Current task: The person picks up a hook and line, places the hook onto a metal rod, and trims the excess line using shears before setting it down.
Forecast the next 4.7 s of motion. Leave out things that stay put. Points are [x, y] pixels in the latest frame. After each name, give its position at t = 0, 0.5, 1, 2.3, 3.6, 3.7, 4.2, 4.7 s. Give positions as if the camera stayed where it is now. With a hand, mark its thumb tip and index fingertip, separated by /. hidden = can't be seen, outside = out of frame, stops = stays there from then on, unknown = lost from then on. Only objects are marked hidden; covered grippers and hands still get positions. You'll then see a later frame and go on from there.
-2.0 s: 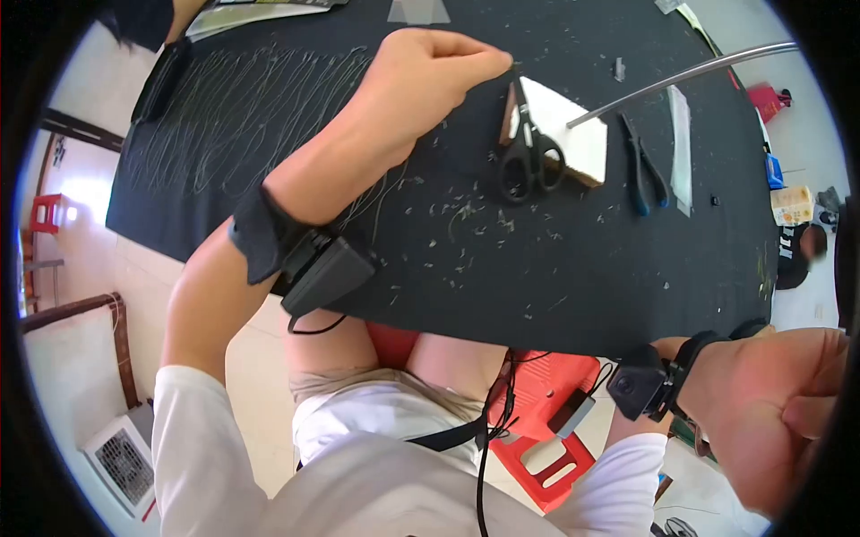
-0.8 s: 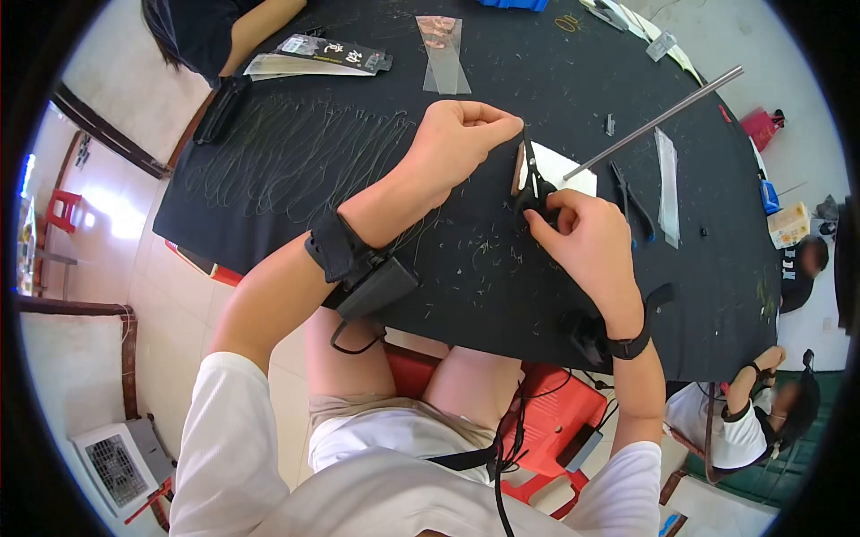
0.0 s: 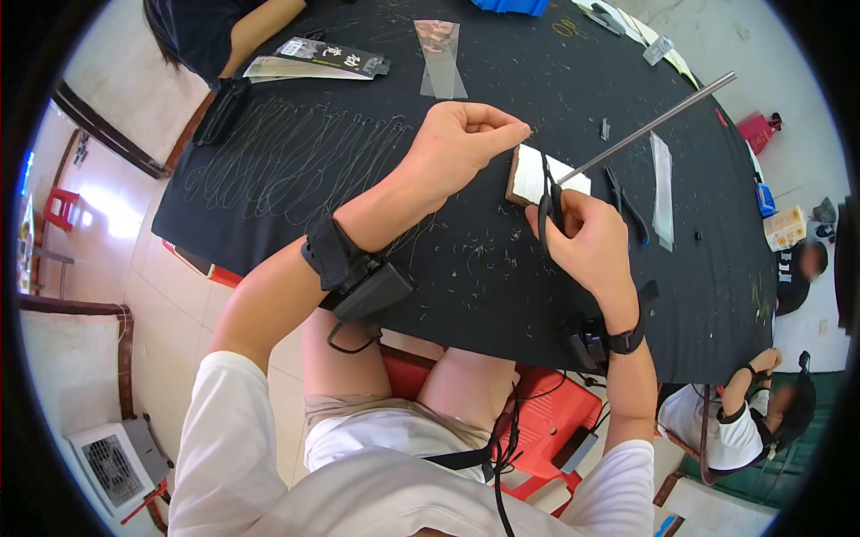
thin fishing line with hook: [419, 235] [417, 233] [418, 235] hidden [546, 140] [545, 145] [532, 143] [556, 166]
right hand: [537, 213]/[566, 233] [545, 214]/[568, 230] [545, 214]/[569, 230] [542, 215]/[566, 234] [556, 207]/[579, 203] [558, 208]/[580, 204] [596, 181]/[596, 172] [570, 192]/[574, 179]

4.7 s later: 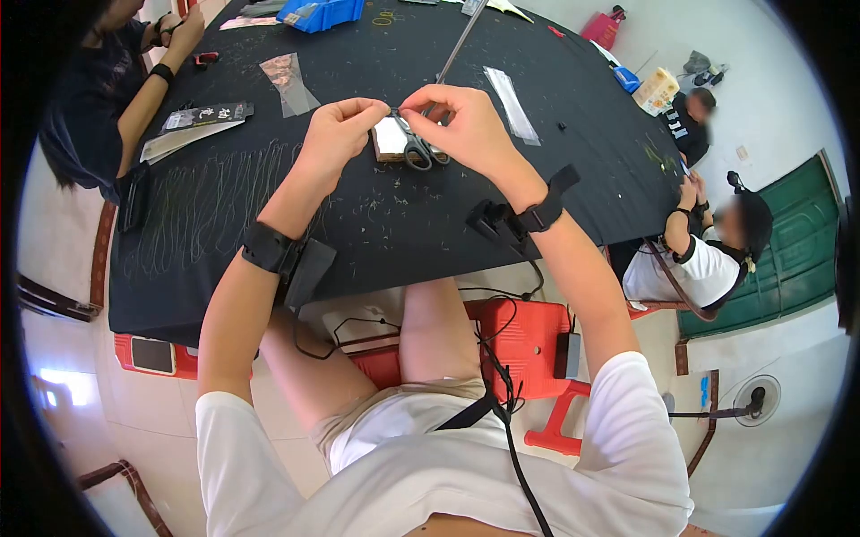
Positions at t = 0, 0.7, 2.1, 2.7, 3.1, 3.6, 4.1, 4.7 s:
thin fishing line with hook: [394, 110] [391, 114] [297, 155] [333, 180] [335, 192] [339, 190] [337, 195] [344, 193]
left hand: [384, 104]/[388, 108] [383, 106]/[389, 110] [241, 212]/[257, 198] [319, 236]/[306, 233] [348, 259]/[330, 251] [354, 268]/[332, 252] [349, 280]/[325, 250] [347, 292]/[330, 262]
right hand: [409, 120]/[409, 112] [403, 120]/[405, 113] [367, 100]/[375, 96] [362, 136]/[359, 134] [350, 141]/[353, 128] [352, 142]/[354, 127] [353, 143]/[354, 130] [348, 131]/[347, 125]

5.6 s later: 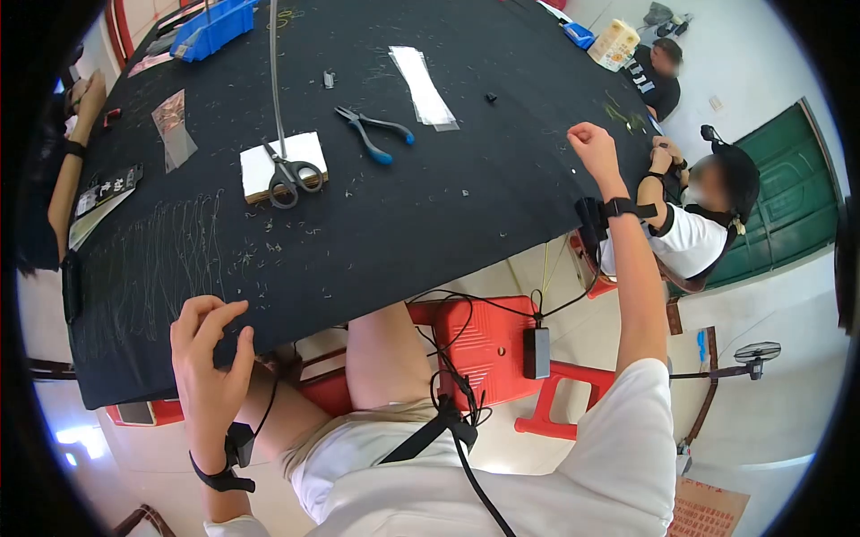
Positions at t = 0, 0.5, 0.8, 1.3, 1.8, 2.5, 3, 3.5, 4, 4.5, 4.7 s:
thin fishing line with hook: hidden hidden [575, 137] [539, 148] [295, 241] [233, 184] [201, 140] [199, 157] [196, 161] [195, 164] [224, 154]
left hand: [240, 335]/[238, 308] [233, 331]/[230, 300] [211, 337]/[207, 309] [212, 332]/[201, 281] [256, 285]/[264, 251] [243, 245]/[257, 243] [207, 182]/[239, 180] [219, 177]/[250, 177] [218, 177]/[247, 169] [214, 173]/[243, 161] [216, 171]/[245, 161]
right hand: [573, 135]/[573, 130] [566, 149]/[557, 142] [575, 138]/[574, 134] [587, 112]/[580, 105] [314, 229]/[301, 217] [227, 130]/[212, 127] [251, 178]/[239, 178] [247, 208]/[239, 209] [247, 218]/[240, 212] [247, 197]/[243, 194] [256, 177]/[251, 173]

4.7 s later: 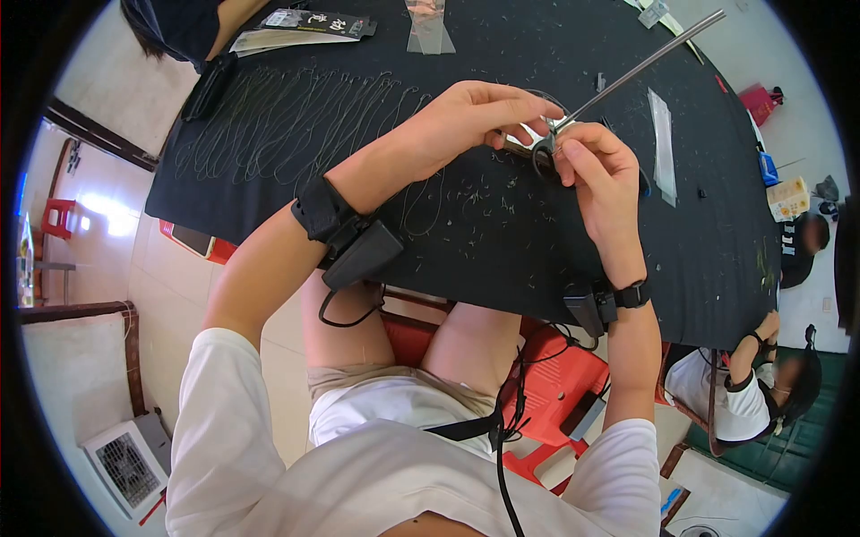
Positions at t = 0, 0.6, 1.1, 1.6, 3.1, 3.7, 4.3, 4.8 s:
thin fishing line with hook: [548, 97] [560, 110] [549, 127] stops
left hand: [539, 107]/[557, 118] [541, 140]/[546, 143] [534, 129]/[538, 130] stops
right hand: [569, 146]/[561, 137] [572, 139]/[564, 131] [562, 139]/[554, 127] [562, 138]/[556, 128] [562, 134]/[555, 131] [563, 133]/[558, 135] [559, 134]/[552, 128] [552, 141]/[549, 132]

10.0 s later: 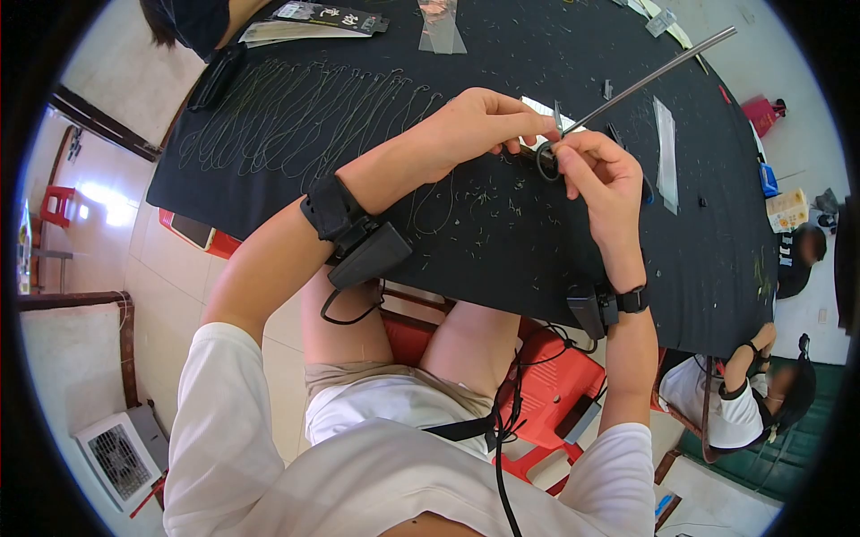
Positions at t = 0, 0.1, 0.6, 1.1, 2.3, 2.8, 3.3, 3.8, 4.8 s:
thin fishing line with hook: [556, 141] [552, 143] [548, 152] [546, 148] [515, 155] [514, 156] [494, 160] [504, 129] [546, 149]
left hand: [550, 125]/[551, 135] [553, 130]/[556, 135] [559, 141]/[562, 144] [550, 130]/[554, 135] [501, 59]/[549, 41] [494, 35]/[547, 51] [448, 32]/[535, 18] [468, 32]/[545, 30] [541, 158]/[536, 155]
right hand: [563, 153]/[558, 144] [556, 159]/[552, 150] [549, 159]/[547, 157] [546, 162]/[544, 160] [518, 200]/[519, 194] [518, 203]/[520, 196] [510, 220]/[511, 214] [555, 174]/[555, 169] [555, 166]/[563, 163]

